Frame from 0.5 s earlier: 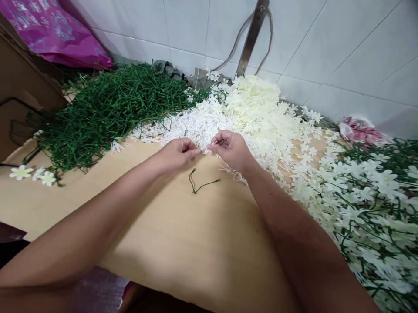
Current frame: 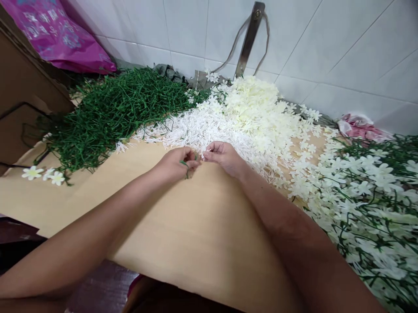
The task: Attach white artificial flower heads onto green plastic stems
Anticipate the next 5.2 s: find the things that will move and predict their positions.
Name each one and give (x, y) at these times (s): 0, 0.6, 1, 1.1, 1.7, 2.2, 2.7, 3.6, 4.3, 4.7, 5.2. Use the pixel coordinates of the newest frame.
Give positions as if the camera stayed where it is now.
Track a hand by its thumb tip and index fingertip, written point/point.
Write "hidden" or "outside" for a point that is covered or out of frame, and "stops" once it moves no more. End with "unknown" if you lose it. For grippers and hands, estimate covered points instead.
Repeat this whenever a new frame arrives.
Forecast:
green forked plastic stem: (187, 167) (191, 161) (192, 161) (192, 162) (185, 167) (187, 169) (187, 171) (188, 168) (181, 173) (182, 177) (189, 185)
white artificial flower head: (202, 156) (203, 155) (203, 154) (202, 155) (197, 154) (198, 154) (197, 155) (198, 154) (195, 162) (202, 167) (209, 194)
left hand: (201, 164)/(194, 163) (202, 159)/(201, 158) (201, 157)/(198, 157) (200, 157)/(198, 157) (196, 151)/(191, 156) (199, 153)/(193, 158) (195, 154)/(192, 158) (199, 152)/(194, 162) (202, 160)/(192, 169) (205, 167)/(196, 177) (202, 176)/(195, 182)
right hand: (202, 155)/(207, 153) (201, 155)/(207, 154) (201, 155)/(207, 154) (199, 156)/(206, 155) (192, 156)/(201, 157) (192, 157)/(201, 157) (191, 157)/(200, 156) (194, 156)/(202, 154) (192, 163)/(201, 160) (201, 166)/(206, 160) (228, 146)/(225, 145)

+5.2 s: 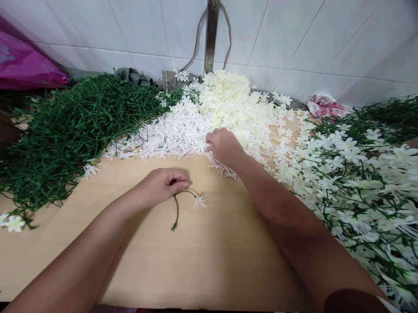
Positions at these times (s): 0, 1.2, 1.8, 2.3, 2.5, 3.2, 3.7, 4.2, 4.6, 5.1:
green forked plastic stem: (176, 197) (175, 207) (175, 207) (175, 207) (175, 207) (175, 207) (175, 207) (175, 207) (175, 207) (176, 210)
white artificial flower head: hidden (190, 134) (192, 133) (198, 141) (198, 141) (199, 136) (198, 137) (199, 137) (198, 136) (204, 137)
left hand: (189, 185)/(183, 192) (192, 137)/(190, 135) (193, 137)/(192, 136) (197, 142)/(195, 137) (198, 143)/(197, 138) (199, 137)/(196, 134) (202, 138)/(196, 134) (201, 137)/(196, 134) (202, 137)/(197, 137) (168, 243)/(177, 253)
right hand: (211, 147)/(208, 146) (213, 127)/(217, 127) (208, 131)/(205, 129) (203, 139)/(205, 140) (204, 141)/(204, 143) (200, 136)/(206, 135) (202, 136)/(206, 140) (202, 138)/(205, 142) (195, 139)/(198, 137) (193, 140)/(201, 139)

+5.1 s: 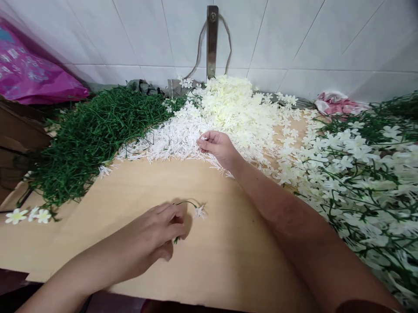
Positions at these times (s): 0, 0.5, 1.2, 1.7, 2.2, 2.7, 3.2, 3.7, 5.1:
green forked plastic stem: (178, 209) (181, 166) (180, 167) (179, 168) (180, 169) (180, 170) (175, 172) (177, 173) outside
white artificial flower head: (200, 210) (188, 185) (169, 187) (168, 179) (168, 181) (167, 179) (174, 165) (178, 168) outside
white artificial flower head: (204, 138) (191, 152) (187, 156) (185, 159) (184, 161) (185, 157) (187, 157) (187, 159) hidden
left hand: (168, 238)/(176, 247) (188, 159)/(190, 154) (188, 154)/(182, 159) (191, 155)/(181, 160) (193, 158)/(183, 162) (193, 154)/(183, 160) (191, 157)/(183, 166) (191, 163)/(179, 168) (191, 159)/(192, 171)
right hand: (193, 141)/(201, 141) (189, 149)/(193, 149) (186, 154)/(191, 154) (183, 158)/(189, 158) (183, 160)/(190, 161) (182, 157)/(191, 157) (186, 156)/(191, 156) (185, 160)/(190, 159) (238, 109)/(239, 111)

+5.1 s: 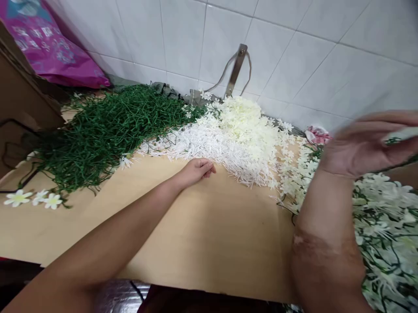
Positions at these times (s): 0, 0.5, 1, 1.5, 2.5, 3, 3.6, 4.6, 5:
green forked plastic stem: hidden hidden (188, 133) (203, 155) (210, 187) (213, 173) stops
white artificial flower head: hidden hidden hidden hidden hidden hidden (198, 121) (199, 122) (203, 136)
left hand: (219, 163)/(214, 173) (215, 165)/(215, 174) (207, 151)/(204, 152) (208, 150)/(207, 153) (223, 172)/(218, 182) (217, 131)/(217, 125) (198, 121)/(198, 121) (196, 121)/(196, 121) (204, 138)/(200, 136)
right hand: (282, 132)/(274, 132) (197, 135)/(194, 134) (190, 129)/(188, 135) (208, 163)/(206, 166) (226, 128)/(228, 131) (223, 129)/(224, 127) (228, 124)/(231, 125) (223, 124)/(228, 123) (205, 136)/(208, 136)

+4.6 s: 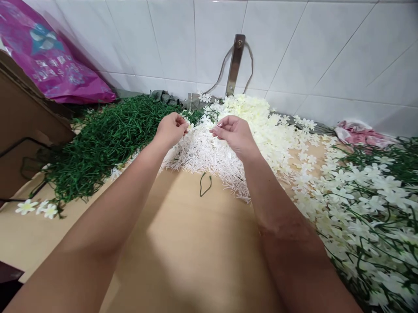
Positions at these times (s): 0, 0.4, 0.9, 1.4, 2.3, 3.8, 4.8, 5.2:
white artificial flower head: (190, 128) (189, 143) (189, 146) (187, 144) (190, 145) (185, 141) (190, 144) (195, 145)
left hand: (187, 126)/(185, 127) (190, 146)/(185, 144) (190, 146)/(183, 142) (192, 147)/(183, 145) (192, 145)/(188, 145) (185, 140)/(183, 141) (191, 149)/(188, 150) (196, 150)/(192, 151)
right hand: (211, 129)/(217, 127) (191, 144)/(195, 144) (189, 144)/(196, 143) (190, 146)/(194, 148) (186, 143)/(198, 141) (175, 147)/(191, 151) (185, 149)/(195, 142) (191, 149)/(202, 147)

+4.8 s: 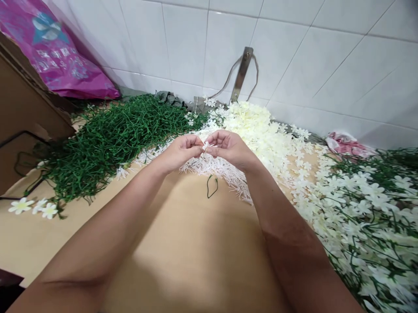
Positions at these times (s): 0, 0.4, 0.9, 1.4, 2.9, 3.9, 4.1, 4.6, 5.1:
green forked plastic stem: (212, 187) (212, 187) (216, 184) (218, 187) (217, 172) (212, 176) (213, 178) (215, 182) (216, 180)
white artificial flower head: (205, 146) (208, 147) (218, 171) (224, 164) (229, 160) (219, 168) (221, 169) (219, 175) (219, 173)
left hand: (205, 151)/(202, 151) (210, 152)/(205, 153) (214, 187)/(207, 190) (213, 187)/(210, 188) (223, 163)/(217, 172) (219, 169)/(212, 176) (220, 171)/(215, 179) (226, 176)/(212, 181) (220, 176)/(212, 180)
right hand: (202, 150)/(209, 144) (206, 151)/(214, 150) (214, 171)/(220, 169) (218, 167)/(224, 165) (230, 162)/(232, 159) (220, 171)/(225, 169) (222, 175)/(225, 171) (219, 180)/(224, 174) (219, 177)/(225, 174)

